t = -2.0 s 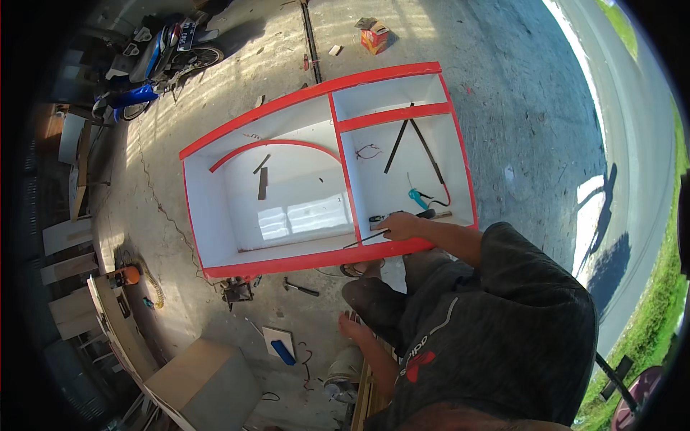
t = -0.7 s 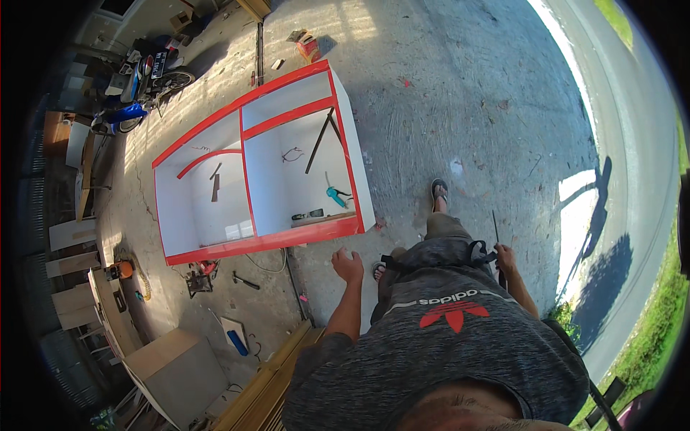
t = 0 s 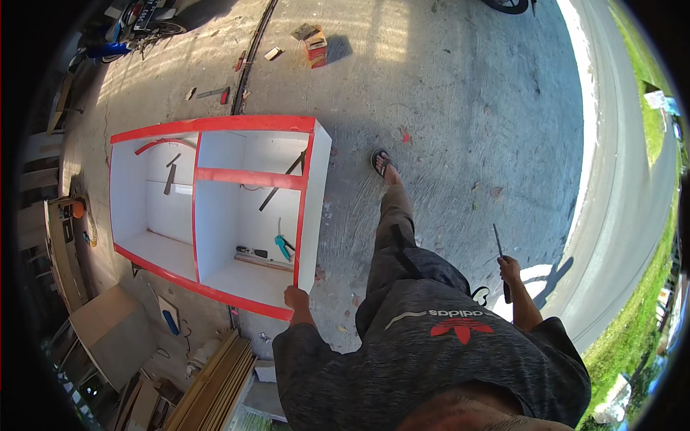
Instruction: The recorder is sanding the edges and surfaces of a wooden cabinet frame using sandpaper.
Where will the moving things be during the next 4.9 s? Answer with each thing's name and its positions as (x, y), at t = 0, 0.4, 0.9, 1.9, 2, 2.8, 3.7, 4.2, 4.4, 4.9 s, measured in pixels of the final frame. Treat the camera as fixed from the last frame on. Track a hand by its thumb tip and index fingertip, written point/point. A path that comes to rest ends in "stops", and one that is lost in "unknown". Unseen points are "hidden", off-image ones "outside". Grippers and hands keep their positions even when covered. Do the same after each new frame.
metal file with red and black handle: (502, 263) (476, 112) (410, 28) (326, 27) (325, 33) (324, 42) (329, 44) (338, 40) (341, 47) (364, 48)
left hand: (299, 291)/(293, 294) (315, 224)/(308, 233) (316, 210)/(319, 212) (328, 201)/(341, 209) (323, 217)/(337, 225) (332, 246)/(342, 247) (345, 196)/(332, 199) (318, 286)/(318, 294) (317, 293)/(315, 305) (321, 298)/(317, 306)
right hand: (497, 261)/(497, 262) (477, 124)/(479, 125) (415, 37)/(420, 40) (338, 24)/(342, 26) (338, 29)/(342, 31) (342, 36)/(346, 37) (347, 40)/(352, 43) (353, 34)/(356, 37) (357, 40)/(361, 43) (378, 45)/(385, 46)

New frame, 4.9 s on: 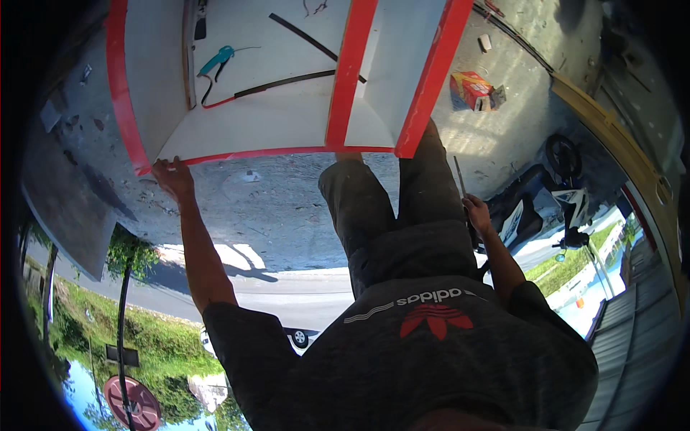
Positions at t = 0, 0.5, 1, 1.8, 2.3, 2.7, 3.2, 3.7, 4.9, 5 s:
metal file with red and black handle: (465, 198) (460, 112) (435, 21) (440, 20) (440, 20) (440, 20) (440, 20) (440, 20) hidden hidden
small sandpaper-wrapped block: (485, 43) (485, 43) (475, 58) (458, 84) (513, 148) (516, 195) (539, 55) outside outside outside
left hand: (176, 156)/(166, 158) (196, 162)/(181, 173) (283, 195)/(289, 184) (299, 175)/(295, 159) (318, 179)/(322, 162) (470, 133)/(474, 98) (468, 20)/(463, 3) (298, 4)/(290, 11) outside outside
right hand: (463, 197)/(460, 196) (444, 115)/(452, 106) (414, 30)/(425, 19) (443, 89)/(456, 80) (508, 130)/(506, 117) (483, 166)/(481, 128) (497, 52)/(477, 13) outside outside outside

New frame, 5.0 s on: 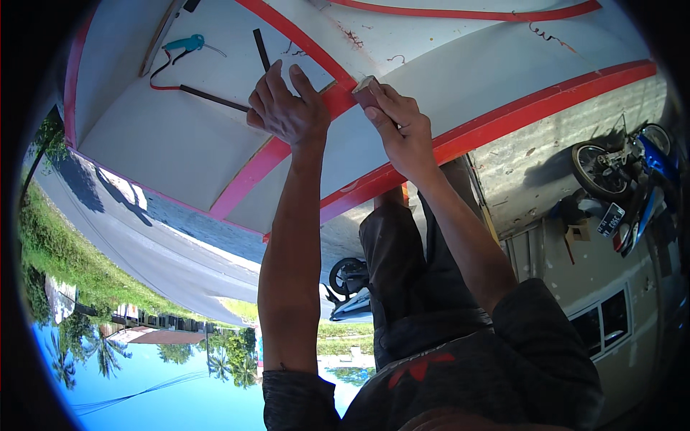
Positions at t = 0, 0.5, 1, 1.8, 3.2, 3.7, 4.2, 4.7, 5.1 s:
small sandpaper-wrapped block: (368, 94) (333, 55) (315, 29) (290, 22) outside outside outside (267, 9) (279, 13)
left hand: (295, 68)/(278, 65) (300, 75)/(281, 70) (305, 74)/(284, 67) (308, 75)/(284, 66) (315, 78)/(289, 68) (314, 79)/(288, 68) (310, 76)/(284, 67) (306, 74)/(284, 69) (302, 76)/(281, 73)
right hand: (363, 101)/(365, 74) (340, 73)/(335, 48) (330, 58)/(328, 39) (298, 28)/(296, 6) outside outside (250, 12)/outside (277, 24)/(274, 2) (292, 41)/(289, 19)

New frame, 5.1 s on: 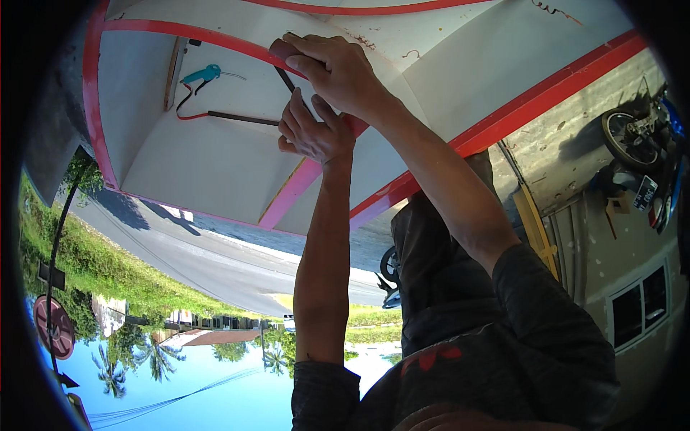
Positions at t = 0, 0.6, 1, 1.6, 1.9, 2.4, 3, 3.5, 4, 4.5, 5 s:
small sandpaper-wrapped block: (282, 51) (294, 66) (288, 76) (255, 57) (240, 53) (230, 49) (276, 61) (290, 53) (338, 101) (349, 108) (359, 90)
left hand: (320, 100)/(300, 98) (317, 95)/(295, 98) (324, 97)/(300, 96) (331, 100)/(302, 100) (324, 100)/(302, 98) (327, 102)/(303, 99) (325, 97)/(302, 95) (323, 93)/(299, 94) (310, 97)/(292, 98) (305, 99)/(288, 98) (303, 98)/(288, 95)
right hand: (302, 76)/(293, 53) (304, 80)/(294, 58) (292, 74)/(284, 59) (257, 60)/(247, 40) (240, 58)/(230, 35) (237, 53)/(229, 36) (281, 73)/(274, 57) (306, 76)/(295, 50) (342, 106)/(333, 79) (358, 118)/(350, 91) (362, 115)/(357, 94)

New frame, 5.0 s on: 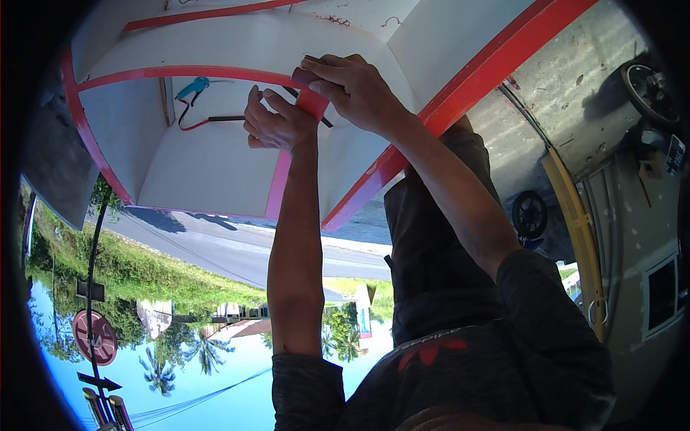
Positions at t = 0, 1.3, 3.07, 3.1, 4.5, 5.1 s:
small sandpaper-wrapped block: (306, 74) (333, 105) (411, 93) (410, 93) (389, 96) (377, 88)
left hand: (263, 96)/(254, 96) (252, 99)/(244, 100) (273, 82)/(253, 83) (274, 82)/(254, 83) (266, 89)/(253, 89) (266, 92)/(255, 93)
right hand: (316, 98)/(307, 79) (336, 111)/(327, 92) (398, 100)/(412, 105) (399, 101)/(412, 107) (389, 107)/(398, 105) (383, 102)/(385, 95)

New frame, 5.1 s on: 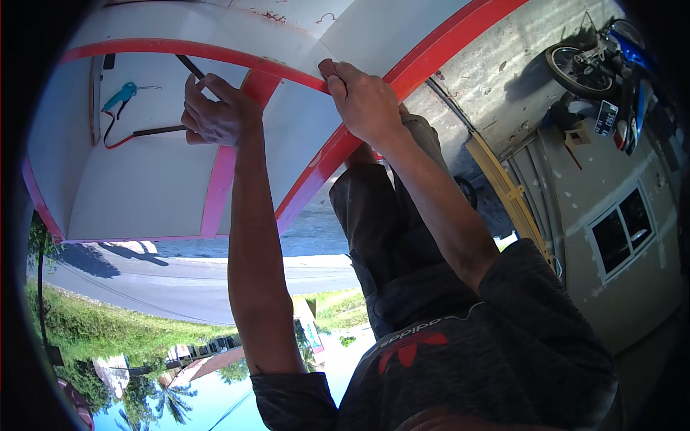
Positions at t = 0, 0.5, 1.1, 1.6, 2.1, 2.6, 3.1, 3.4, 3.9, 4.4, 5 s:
small sandpaper-wrapped block: (328, 71) (320, 68) (332, 88) (340, 87) (337, 85) (338, 82) (335, 78) (324, 84) (306, 82) (293, 66) (296, 79)
left hand: (209, 77)/(195, 81) (208, 78)/(193, 82) (205, 81)/(191, 85) (206, 77)/(191, 81) (204, 79)/(189, 83) (204, 80)/(190, 85) (203, 80)/(189, 85) (203, 82)/(189, 87) (202, 81)/(187, 86) (203, 80)/(187, 85) (197, 80)/(182, 87)
right hand: (335, 84)/(334, 79) (330, 83)/(326, 75) (335, 97)/(335, 82) (340, 94)/(345, 84) (341, 93)/(344, 87) (339, 93)/(343, 89) (337, 93)/(338, 85) (333, 89)/(330, 78) (315, 89)/(314, 76) (302, 84)/(301, 64) (306, 92)/(307, 74)

